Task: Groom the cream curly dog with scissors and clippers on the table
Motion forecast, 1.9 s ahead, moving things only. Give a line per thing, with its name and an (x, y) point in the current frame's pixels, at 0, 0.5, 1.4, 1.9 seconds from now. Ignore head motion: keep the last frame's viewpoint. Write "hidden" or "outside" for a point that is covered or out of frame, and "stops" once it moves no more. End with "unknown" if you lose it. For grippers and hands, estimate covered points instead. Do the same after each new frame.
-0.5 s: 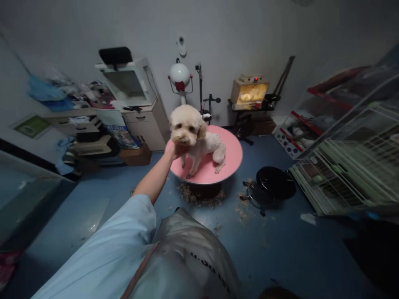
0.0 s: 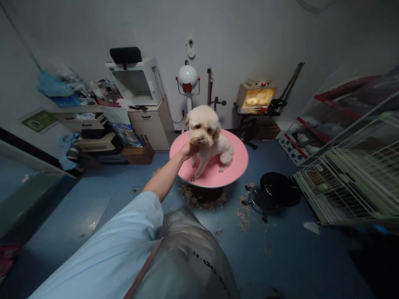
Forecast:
cream curly dog: (206, 143) (204, 139) (205, 136) (209, 134)
metal grooming scissors: hidden (219, 188) (196, 167) (188, 151)

